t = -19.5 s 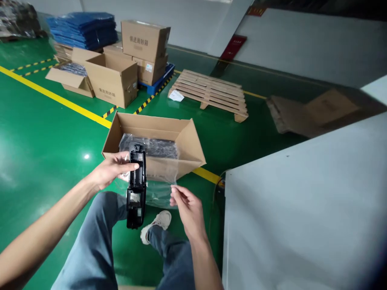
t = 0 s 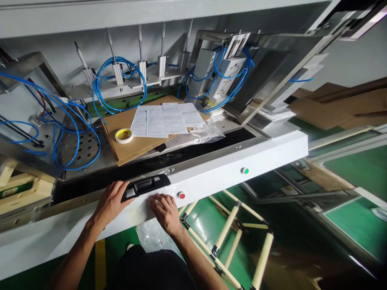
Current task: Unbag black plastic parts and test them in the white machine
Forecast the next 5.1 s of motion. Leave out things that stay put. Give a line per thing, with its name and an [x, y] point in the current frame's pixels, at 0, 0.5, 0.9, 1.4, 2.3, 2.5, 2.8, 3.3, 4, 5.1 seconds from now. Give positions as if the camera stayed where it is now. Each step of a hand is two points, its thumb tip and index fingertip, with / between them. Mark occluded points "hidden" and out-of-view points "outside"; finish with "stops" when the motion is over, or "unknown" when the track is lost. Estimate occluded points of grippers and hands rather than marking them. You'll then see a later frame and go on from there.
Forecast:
black plastic switch panel: [145, 186] [145, 187] [139, 186] [139, 186] [138, 186] [138, 188] [139, 187] [142, 191] [140, 185] [140, 220]
clear plastic bag: [148, 196] [148, 198] [140, 203] [140, 202] [141, 186] [140, 186] [140, 186] [143, 191] [141, 185] [143, 218]
left hand: [132, 196]/[130, 183] [132, 195]/[129, 179] [118, 215]/[113, 209] [107, 208]/[113, 203] [105, 199]/[107, 195] [105, 198]/[107, 194] [104, 198]/[100, 191] [125, 202]/[126, 188] [122, 191]/[126, 184] [127, 219]/[130, 213]
right hand: [152, 205]/[148, 200] [152, 204]/[148, 200] [153, 201]/[146, 196] [173, 194]/[157, 187] [176, 172]/[174, 168] [169, 180]/[164, 174] [128, 202]/[127, 182] [130, 204]/[127, 186] [132, 188]/[130, 182] [140, 209]/[138, 207]

